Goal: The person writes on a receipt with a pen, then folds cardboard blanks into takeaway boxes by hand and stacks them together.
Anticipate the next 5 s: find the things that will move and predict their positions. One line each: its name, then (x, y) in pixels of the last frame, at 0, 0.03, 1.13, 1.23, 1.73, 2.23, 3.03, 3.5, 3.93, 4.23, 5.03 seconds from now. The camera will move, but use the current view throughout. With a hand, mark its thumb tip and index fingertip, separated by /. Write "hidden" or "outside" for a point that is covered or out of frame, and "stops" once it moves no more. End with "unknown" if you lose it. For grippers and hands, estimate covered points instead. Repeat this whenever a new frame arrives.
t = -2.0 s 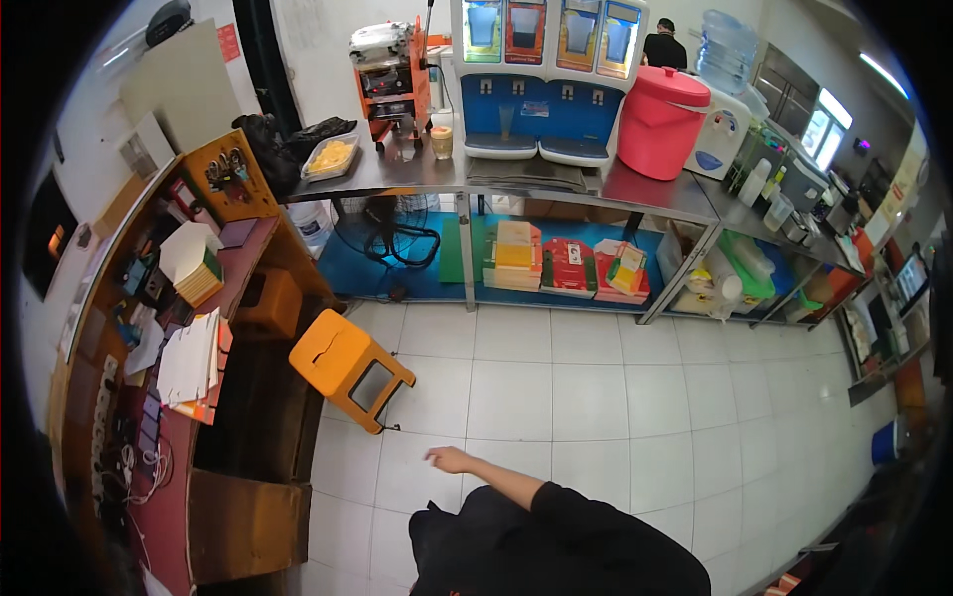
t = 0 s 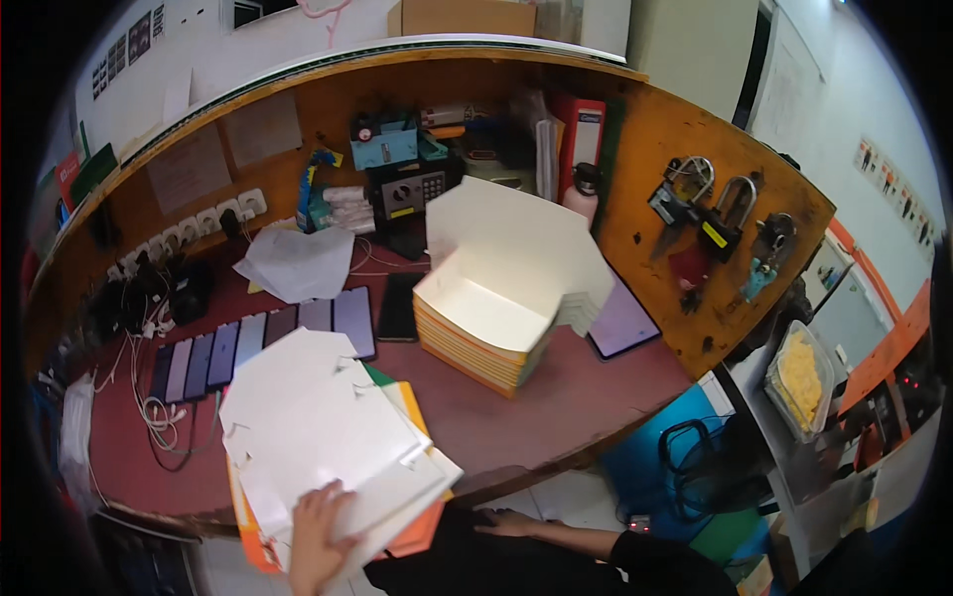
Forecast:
white paper receipt: (298, 262) (298, 262) (298, 262) (298, 262) (278, 244) (320, 401) (338, 414) (344, 437) (353, 466) (345, 471) (345, 468)
black pen: hidden hidden hidden hidden hidden hidden hidden (397, 128) (337, 363) (351, 373) (361, 372)
stack of folded takeaway boxes: (499, 305) (499, 305) (506, 304) (514, 293) (523, 271) stops
pile of flat cardboard blanks: (335, 454) (334, 453) (363, 448) stops
left hand: (361, 535)/(353, 492) (354, 534)/(349, 493) (272, 313)/(263, 302) (281, 297)/(271, 288) (267, 252)/(250, 237) (275, 422)/(255, 390) (292, 440)/(280, 408) (311, 462)/(312, 425) (311, 450)/(311, 425) (314, 461)/(315, 426) (311, 462)/(316, 420)
right hand: (474, 526)/(480, 504) (477, 524)/(483, 502) (475, 426)/(467, 374) (480, 419)/(477, 367) (492, 412)/(479, 388) (364, 169)/(365, 162) (444, 110)/(451, 104) (379, 129)/(400, 119) (327, 350)/(319, 359) (331, 395)/(332, 386) (337, 395)/(350, 390)

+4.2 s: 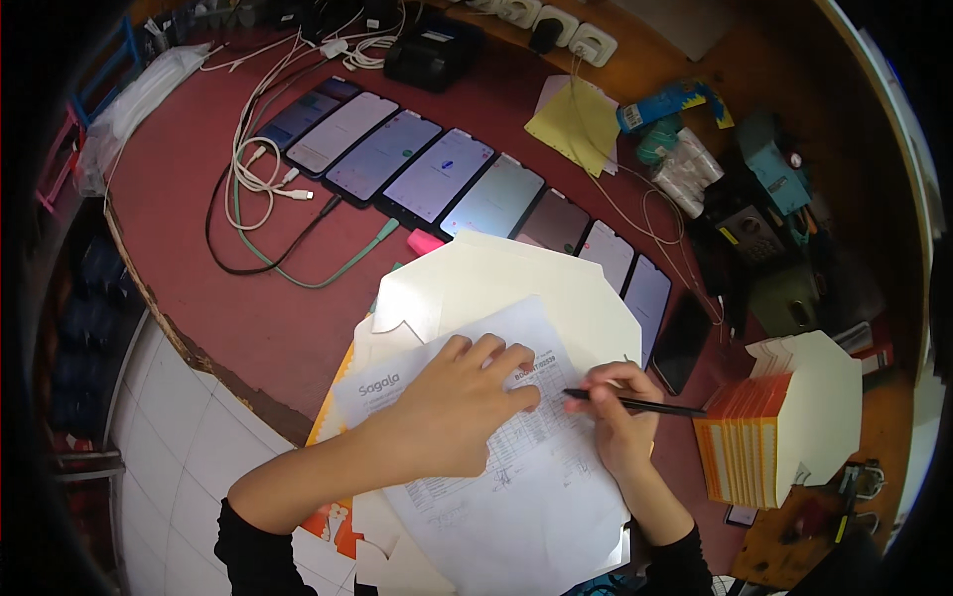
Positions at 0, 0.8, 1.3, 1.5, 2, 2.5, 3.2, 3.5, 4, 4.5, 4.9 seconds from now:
white paper receipt: (484, 454) (486, 445) (480, 437) (480, 435) (479, 433) (507, 464) (506, 490) (508, 492) (508, 496) (532, 499) (521, 459)
black pen: (634, 404) (639, 408) (629, 419) (629, 419) (639, 407) (720, 461) (696, 547) (686, 536) (653, 482) (653, 491) (652, 500)
left hand: (476, 440)/(522, 408) (475, 446)/(533, 406) (481, 442)/(525, 405) (482, 444)/(530, 406) (476, 446)/(533, 407) (465, 436)/(530, 393) (469, 423)/(519, 346) (470, 424)/(516, 346) (469, 428)/(515, 349) (481, 410)/(519, 341) (480, 341)/(482, 324)
right hand: (577, 393)/(588, 384) (575, 388)/(601, 404) (559, 407)/(585, 417) (558, 406)/(585, 416) (578, 392)/(605, 408) (729, 436)/(697, 419) (685, 510)/(684, 497) (686, 488)/(696, 471) (658, 475)/(678, 444) (665, 465)/(684, 436) (583, 394)/(588, 330)

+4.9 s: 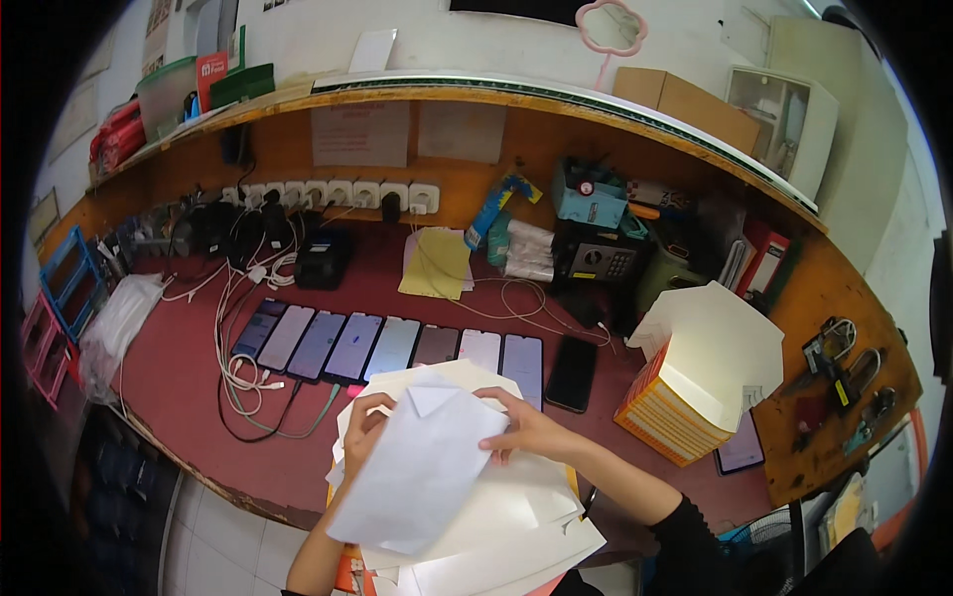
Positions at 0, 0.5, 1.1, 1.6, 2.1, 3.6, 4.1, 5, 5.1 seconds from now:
white paper receipt: (420, 465) (493, 225) (460, 247) stops
black pen: (590, 501) (590, 501) (590, 501) (611, 305) (605, 177) hidden hidden hidden hidden
printed cardboard takeaway box: hidden hidden hidden hidden hidden (541, 472) (485, 322) (527, 247) (522, 266)
left hand: (398, 425)/(396, 416) (448, 450)/(454, 432) (458, 476)/(459, 450) (456, 478)/(456, 453) (450, 485)/(449, 456) (544, 569)/(558, 556) (467, 279)/(490, 266) (550, 363)/(569, 287) (556, 348)/(550, 283)
right hand: (482, 436)/(474, 398) (502, 257)/(513, 248) (570, 402)/(567, 401) (611, 340)/(602, 329) (596, 163)/(598, 174) (554, 564)/(570, 489) (587, 469)/(626, 422) (602, 356)/(630, 291) (605, 354)/(637, 287)

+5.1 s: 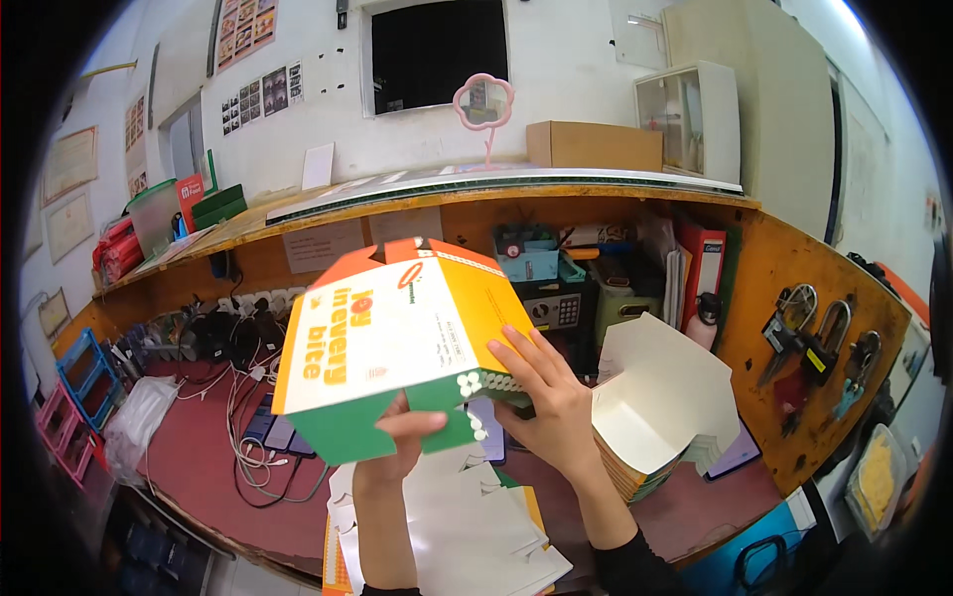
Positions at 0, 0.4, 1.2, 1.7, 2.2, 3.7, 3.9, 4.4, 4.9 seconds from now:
printed cardboard takeaway box: (402, 343) (377, 349) (465, 407) (423, 384) (452, 336) (670, 392) (668, 390) (652, 394) (646, 399)
stack of folded takeaway boxes: (655, 417) (655, 417) (655, 417) (655, 417) (655, 417) (655, 417) (655, 417) (636, 422) (633, 425)
left hand: (430, 399)/(432, 351) (475, 391)/(462, 353) (490, 363)/(503, 347) (426, 349)/(440, 332) (363, 362)/(444, 335) (674, 439)/(695, 405) (670, 444)/(700, 396) (671, 451)/(687, 411) (591, 364)/(603, 362)
right hand: (505, 398)/(497, 338) (459, 439)/(492, 337) (520, 429)/(507, 384) (483, 439)/(479, 412) (494, 393)/(529, 344) (666, 473)/(657, 465) (660, 475)/(650, 465) (673, 453)/(676, 446) (624, 481)/(633, 449)

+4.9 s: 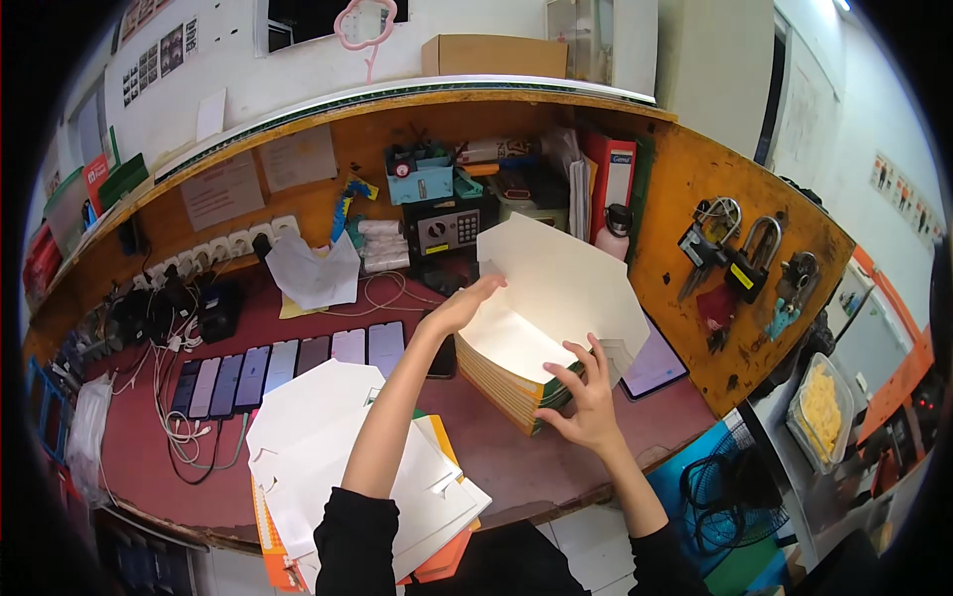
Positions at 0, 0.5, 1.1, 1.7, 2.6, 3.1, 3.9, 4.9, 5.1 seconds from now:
printed cardboard takeaway box: (357, 454) (357, 454) (355, 459) (348, 451) (280, 267) (278, 291) (290, 285) (391, 330) (379, 315)
left hand: (497, 279)/(511, 277) (467, 518)/(466, 456) (420, 527)/(412, 484) (363, 492)/(351, 479) (301, 284)/(312, 259) (342, 283)/(356, 266) (269, 319)/(306, 259) (336, 341)/(320, 295) (380, 296)/(400, 275)
right hand: (542, 403)/(547, 368) (547, 410)/(565, 384) (507, 444)/(500, 424) (509, 420)/(502, 409) (446, 444)/(395, 350) (397, 372)/(386, 315) (409, 310)/(403, 260) (492, 283)/(478, 257) (427, 337)/(424, 307)

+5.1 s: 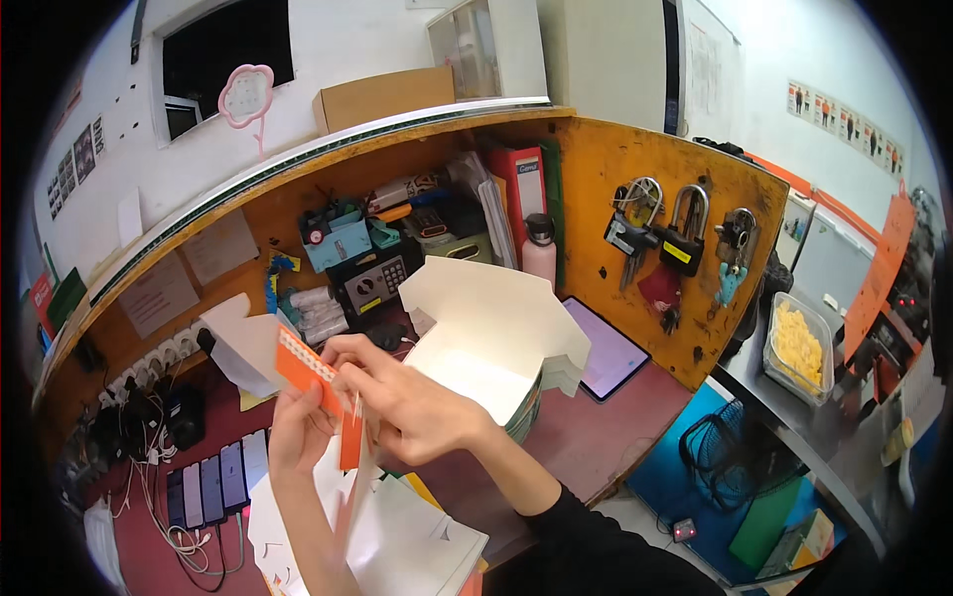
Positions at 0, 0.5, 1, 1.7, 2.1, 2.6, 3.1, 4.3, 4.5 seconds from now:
printed cardboard takeaway box: (313, 402) (274, 411) (234, 362) (403, 379) (452, 307) (469, 328) (475, 340) (460, 350) (460, 350)
printed cardboard box blank: hidden hidden hidden hidden (324, 525) (324, 525) (324, 525) (338, 543) (331, 541)
stack of folded takeaway boxes: (491, 365) (491, 365) (491, 365) (491, 365) (491, 365) (491, 365) (478, 372) (453, 394) (453, 394)
left hand: (308, 383)/(324, 353) (256, 373)/(268, 348) (184, 404)/(238, 333) (334, 430)/(347, 395) (510, 362)/(499, 317) (528, 368)/(533, 315) (548, 386)/(542, 356) (450, 563)/(425, 531) (410, 551)/(393, 549)
right hand: (361, 415)/(347, 389) (333, 436)/(314, 400) (345, 383)/(333, 333) (468, 252)/(473, 209) (537, 400)/(509, 394) (538, 402)/(523, 397) (546, 379)/(537, 371) (473, 477)/(462, 452) (466, 502)/(454, 469)

